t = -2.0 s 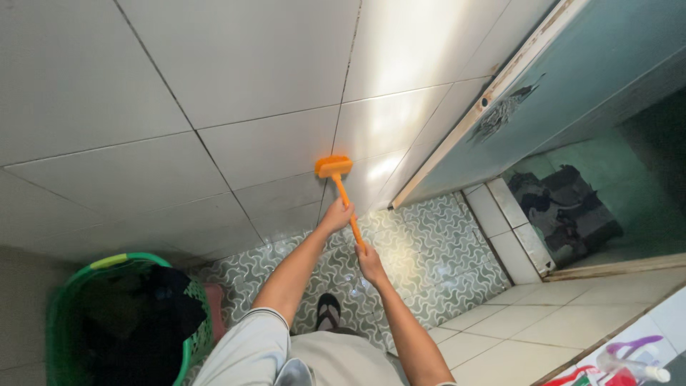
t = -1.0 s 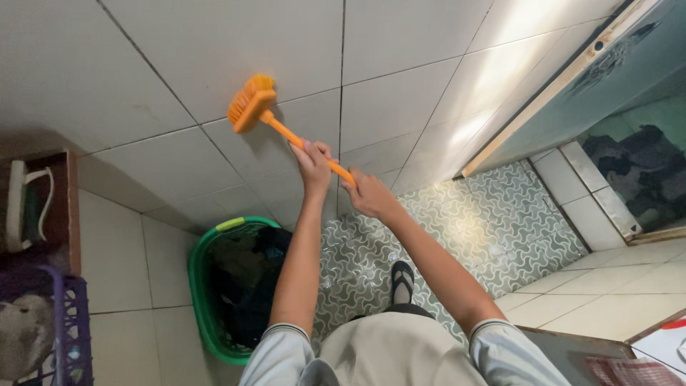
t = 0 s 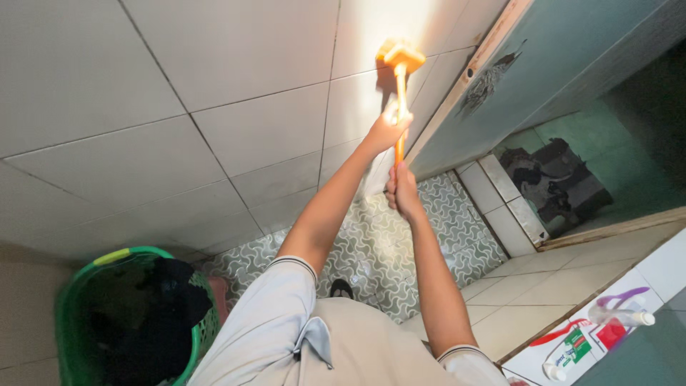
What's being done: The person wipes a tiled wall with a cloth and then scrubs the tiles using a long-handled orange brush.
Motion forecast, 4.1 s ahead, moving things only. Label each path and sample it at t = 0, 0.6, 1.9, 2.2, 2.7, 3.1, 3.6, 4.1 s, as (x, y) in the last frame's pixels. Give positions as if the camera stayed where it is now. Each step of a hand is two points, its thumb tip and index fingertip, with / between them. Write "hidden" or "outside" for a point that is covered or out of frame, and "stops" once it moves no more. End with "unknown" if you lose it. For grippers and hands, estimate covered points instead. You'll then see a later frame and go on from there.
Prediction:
long-handled orange scrub brush: (402, 94) (408, 96) (339, 127) (339, 113) (314, 168) (281, 152) (235, 187) (249, 127)
left hand: (412, 117)/(408, 113) (411, 128)/(409, 121) (362, 141)/(363, 144) (363, 135)/(365, 137) (327, 184)/(327, 184) (287, 169)/(289, 175) (243, 210)/(248, 212) (258, 161)/(266, 159)
right hand: (402, 162)/(395, 178) (411, 153)/(400, 167) (381, 173)/(379, 174) (382, 167)/(381, 174) (323, 217)/(316, 235) (273, 199)/(260, 215) (247, 242)/(241, 259) (275, 197)/(275, 206)

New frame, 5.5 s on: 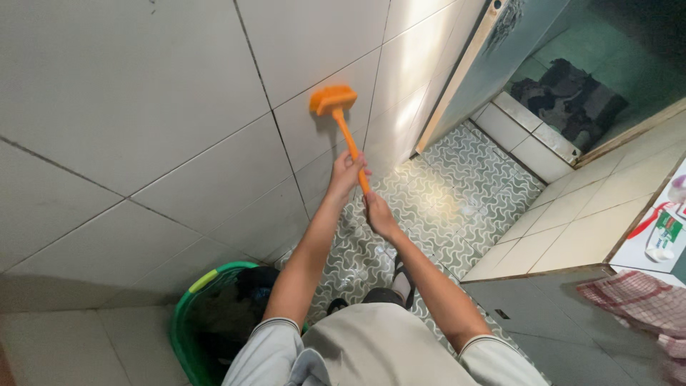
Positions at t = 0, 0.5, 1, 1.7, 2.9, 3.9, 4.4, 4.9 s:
long-handled orange scrub brush: (346, 132) (403, 80) (458, 31) (424, 115) (382, 142) (348, 149) (339, 105) (295, 155)
left hand: (362, 157)/(362, 154) (414, 109)/(413, 105) (464, 60)/(464, 57) (436, 127)/(433, 129) (387, 158)/(385, 163) (357, 169)/(354, 164) (356, 131)/(361, 132) (315, 167)/(321, 168)
right hand: (371, 191)/(365, 206) (417, 145)/(407, 164) (469, 90)/(458, 108) (444, 146)/(444, 162) (390, 174)/(386, 181) (361, 198)/(358, 211) (367, 178)/(365, 175) (343, 204)/(344, 198)

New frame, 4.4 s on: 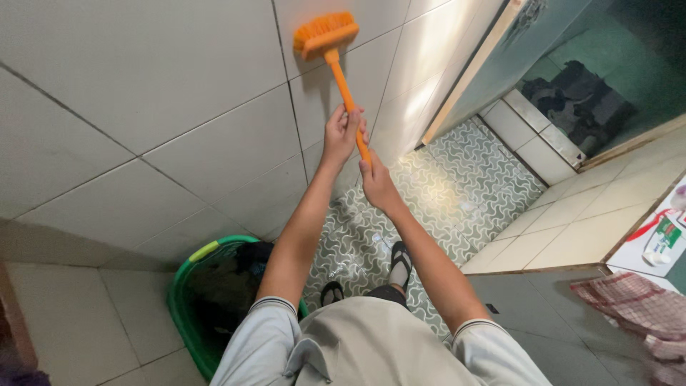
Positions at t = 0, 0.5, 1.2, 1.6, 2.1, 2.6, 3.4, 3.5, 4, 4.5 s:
long-handled orange scrub brush: (342, 83) (295, 131) (282, 112) (397, 31) (430, 65) (421, 84) (422, 87) (424, 89) (437, 32) (432, 39)
left hand: (357, 112)/(362, 113) (313, 145)/(320, 147) (293, 113)/(306, 104) (414, 36)/(422, 33) (447, 76)/(444, 81) (435, 91)/(430, 91) (435, 95)/(430, 99) (436, 97)/(431, 101) (452, 47)/(441, 38) (444, 54)/(441, 50)
right hand: (365, 161)/(363, 158) (338, 186)/(340, 181) (353, 137)/(362, 132) (456, 78)/(459, 83) (450, 122)/(449, 137) (449, 129)/(449, 142) (445, 136)/(445, 150) (447, 136)/(447, 151) (460, 97)/(457, 113) (455, 102)/(452, 120)

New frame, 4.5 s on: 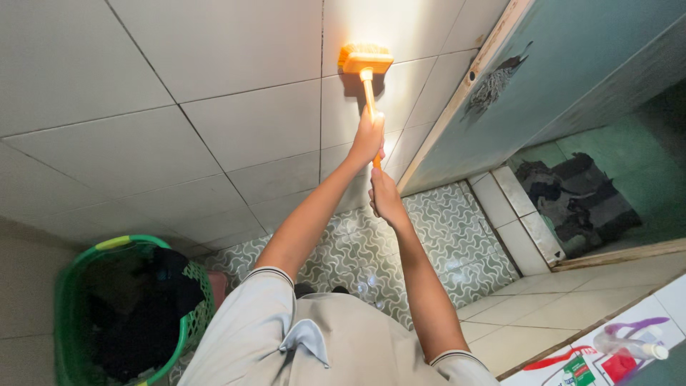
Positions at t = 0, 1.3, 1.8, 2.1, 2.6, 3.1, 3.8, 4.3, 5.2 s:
long-handled orange scrub brush: (370, 99) (290, 143) (238, 153) (189, 116) (185, 147) (296, 124) (376, 105) (395, 90) (320, 98)
left hand: (381, 116)/(381, 111) (296, 158)/(299, 151) (242, 169)/(246, 163) (200, 138)/(209, 140) (203, 149)/(221, 145) (313, 127)/(326, 131) (388, 122)/(386, 120) (407, 107)/(406, 109) (335, 116)/(336, 117)
right hand: (377, 170)/(373, 186) (297, 211)/(291, 225) (248, 220)/(246, 234) (212, 197)/(214, 202) (250, 183)/(268, 179) (346, 172)/(362, 176) (389, 170)/(387, 185) (404, 157)/(399, 172) (340, 168)/(338, 183)

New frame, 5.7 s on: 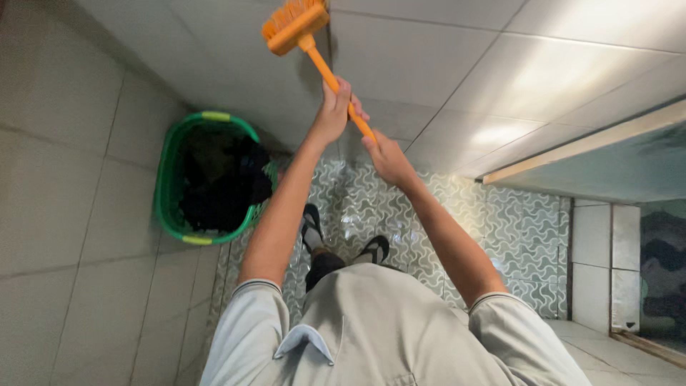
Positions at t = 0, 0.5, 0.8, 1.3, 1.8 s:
long-handled orange scrub brush: (323, 68) (291, 78) (375, 80) (478, 93) (489, 97)
left hand: (345, 86)/(345, 87) (311, 88)/(312, 86) (389, 98)/(390, 94) (488, 119)/(482, 117) (497, 121)/(493, 117)
right hand: (367, 138)/(368, 140) (335, 150)/(341, 163) (387, 163)/(383, 175) (462, 174)/(451, 188) (473, 173)/(461, 188)

